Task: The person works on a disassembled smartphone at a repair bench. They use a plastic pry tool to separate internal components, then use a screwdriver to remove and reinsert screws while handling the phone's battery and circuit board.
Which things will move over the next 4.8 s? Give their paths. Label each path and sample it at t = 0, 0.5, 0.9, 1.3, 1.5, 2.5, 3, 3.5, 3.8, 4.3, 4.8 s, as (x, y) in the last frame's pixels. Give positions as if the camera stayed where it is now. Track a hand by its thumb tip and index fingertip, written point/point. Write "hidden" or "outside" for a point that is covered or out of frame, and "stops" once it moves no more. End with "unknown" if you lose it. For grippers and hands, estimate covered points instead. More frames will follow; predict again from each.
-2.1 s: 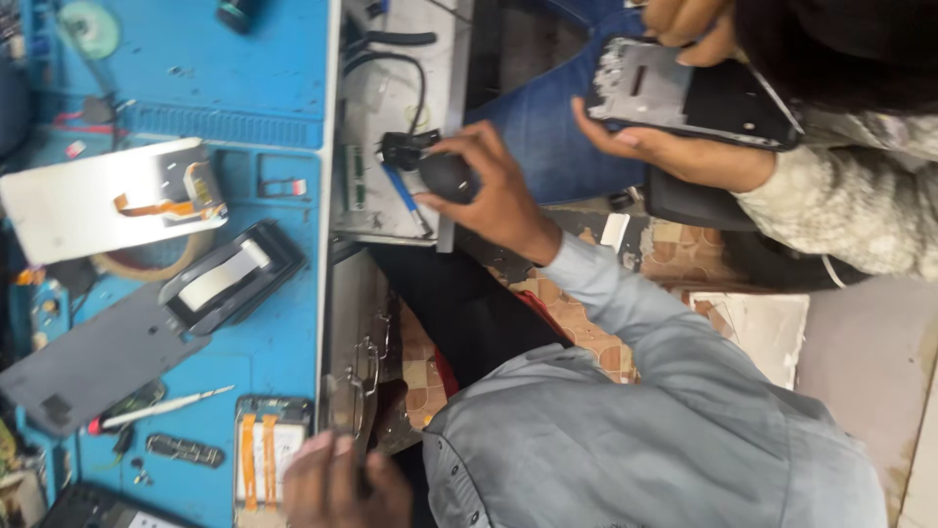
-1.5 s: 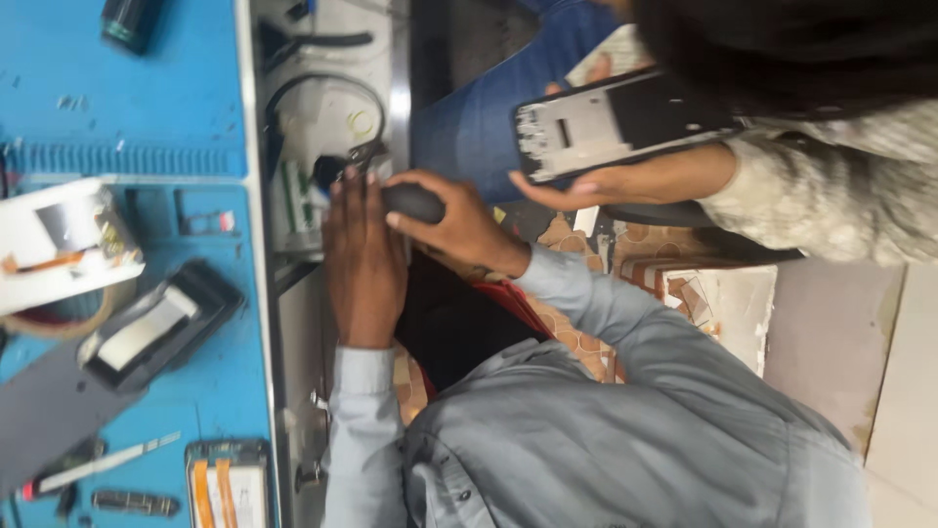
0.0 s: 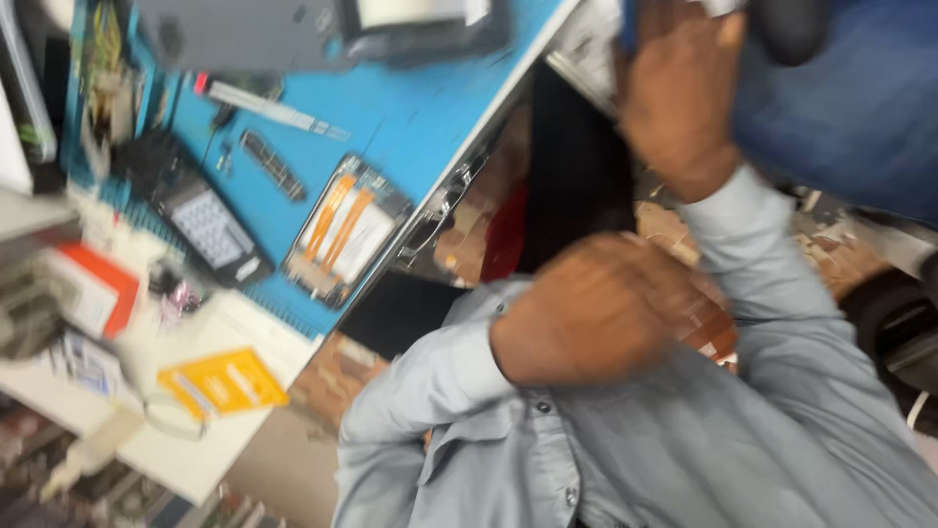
blue-handled brush: (629, 26) (720, 81) (483, 184) (470, 178) (478, 185) (491, 150) (473, 171) (467, 162) (462, 161) (450, 162) (477, 197)
left hand: (666, 331)/(684, 318) (398, 287)/(370, 269) (415, 231)/(378, 200) (404, 233)/(382, 206) (393, 229)/(382, 204) (398, 228)/(379, 200) (403, 226)/(380, 199) (406, 227)/(381, 198) (410, 225)/(384, 195) (415, 227)/(386, 193) (418, 229)/(388, 194)
right hand: (628, 54)/(652, 30) (661, 108)/(671, 104) (459, 188)/(451, 153) (445, 184)/(432, 147) (442, 187)/(429, 153) (457, 152)/(451, 115) (436, 165)/(431, 134) (429, 150)/(418, 113) (422, 147)/(411, 111) (420, 158)/(404, 111) (452, 187)/(444, 157)

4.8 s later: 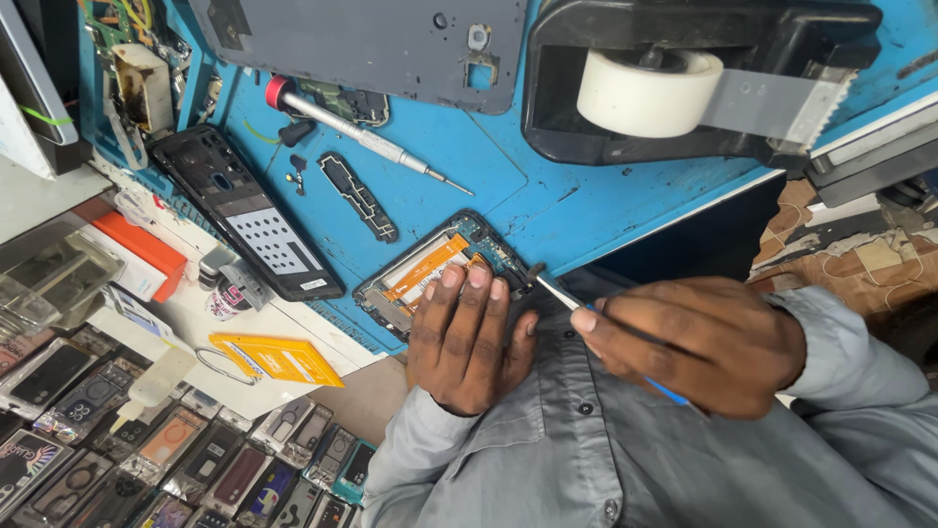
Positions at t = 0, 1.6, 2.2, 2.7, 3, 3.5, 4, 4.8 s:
blue-handled brush: (623, 349) (611, 333) hidden hidden hidden outside stops
narrow black speaker cover: (358, 197) (358, 197) (358, 197) (358, 197) (358, 197) (378, 211) (468, 376) (498, 309)
opened smartphone with orange flex cables: (443, 276) (444, 278) (457, 284) (457, 284) (457, 284) (457, 284) (458, 288) (492, 243)
left hand: (523, 312)/(500, 281) (528, 315)/(497, 287) outside outside outside (336, 469)/(290, 476) (399, 494)/(352, 496) (475, 471)/(444, 459)
right hand: (594, 331)/(599, 310) (582, 318)/(585, 298) outside outside (527, 402)/(483, 386) (359, 299)/(301, 253) (436, 453)/(416, 409) (449, 328)/(446, 300)

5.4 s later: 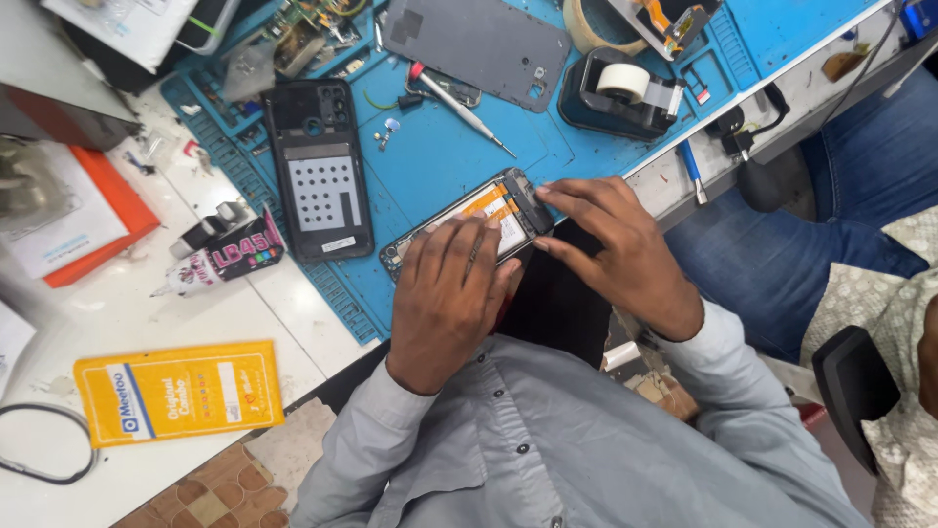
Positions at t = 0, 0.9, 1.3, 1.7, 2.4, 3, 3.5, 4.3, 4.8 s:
silver screwdriver with red cap: (460, 109) (460, 109) (460, 109) (460, 109) (460, 109) hidden hidden (482, 82) (510, 42)
grey phone back panel: (476, 47) (476, 47) (476, 47) (476, 47) (476, 47) hidden hidden hidden (441, 36)
opened smartphone with orange flex cables: (467, 229) (457, 235) (475, 230) (468, 240) (471, 232) (489, 216) (523, 185) (467, 232) (467, 232)
left hand: (513, 264)/(491, 221) (521, 210)/(508, 169) (510, 249)/(482, 190) (467, 303)/(405, 232) (459, 294)/(406, 232) outside outside outside/(281, 419) (266, 451)/(295, 381)
right hand: (540, 241)/(541, 191) (546, 247)/(532, 211) (559, 242)/(560, 211) (553, 235)/(548, 210) (548, 244)/(546, 205) (540, 249)/(545, 191) (571, 196)/(567, 193) (493, 112)/(501, 112) (449, 123)/(456, 98)

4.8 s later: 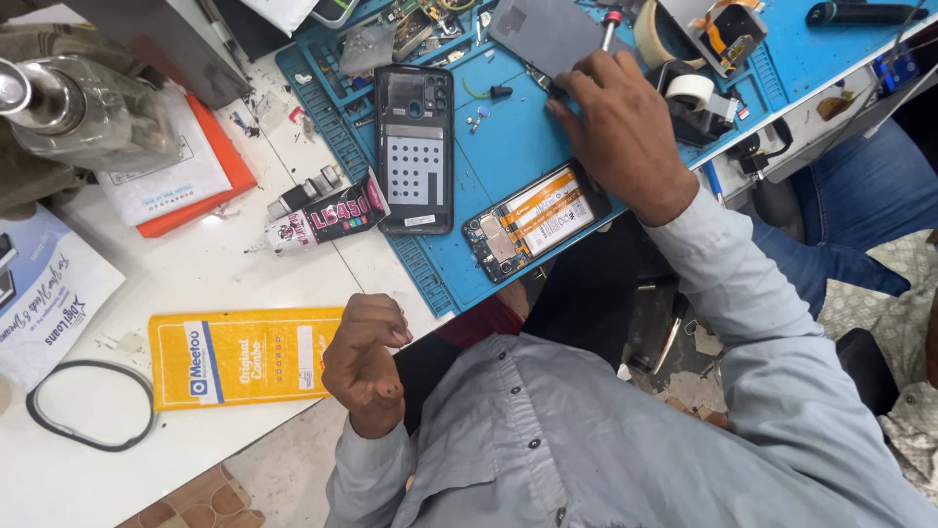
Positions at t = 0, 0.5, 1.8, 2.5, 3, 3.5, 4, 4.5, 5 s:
black motherboard cover: (545, 82) (555, 66) (555, 315) (571, 323) (511, 237) stops
silver screwdriver with red cap: (605, 44) (614, 37) (638, 84) stops
grey phone back panel: (550, 32) (558, 23) (589, 83) stops
left hand: (394, 392)/(398, 337) (394, 379)/(398, 336) (555, 359)/(536, 306) (571, 350)/(562, 344) (500, 291)/(487, 266) (505, 278)/(487, 251) (500, 278)/(486, 245) (500, 274)/(490, 239) (515, 274)/(490, 237)
right hand: (552, 107)/(562, 85) (574, 87)/(582, 81) (580, 283)/(574, 288) (586, 382)/(549, 277) (543, 282)/(493, 207) (537, 281)/(499, 213) (538, 273)/(513, 225) (538, 271)/(515, 228) (540, 274)/(507, 205)

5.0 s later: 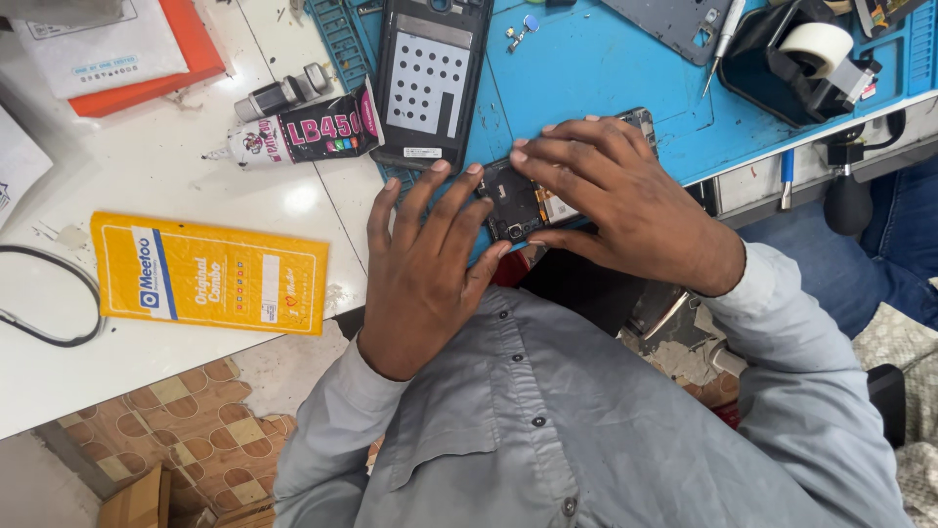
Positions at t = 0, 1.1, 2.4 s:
left hand: (506, 246)/(484, 197) (503, 259)/(491, 187) (463, 146)/(446, 142)
right hand: (535, 250)/(513, 161) (568, 244)/(545, 169) (497, 153)/(456, 101)

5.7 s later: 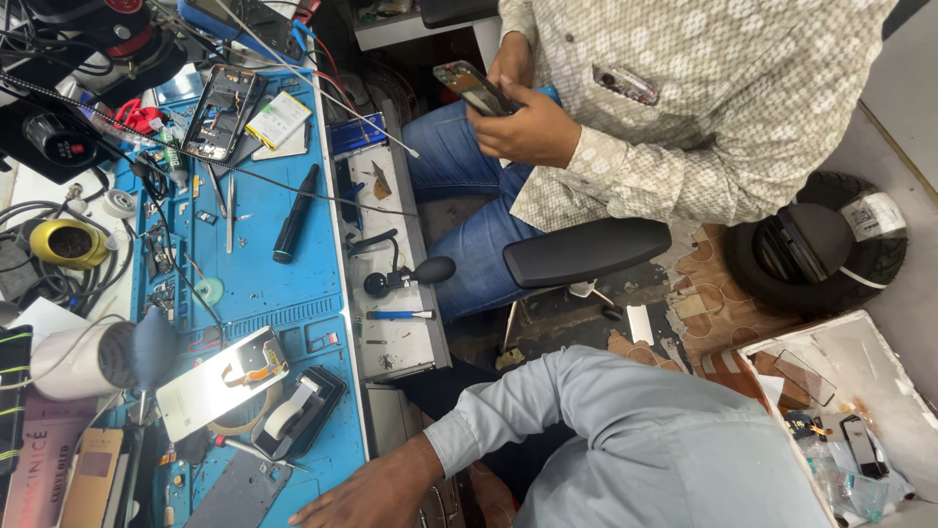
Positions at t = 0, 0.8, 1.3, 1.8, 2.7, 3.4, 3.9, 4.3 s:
right hand: outside outside outside outside (376, 502)/(342, 500) (343, 467)/(319, 470) (318, 468)/(284, 465) (313, 484)/(278, 484)

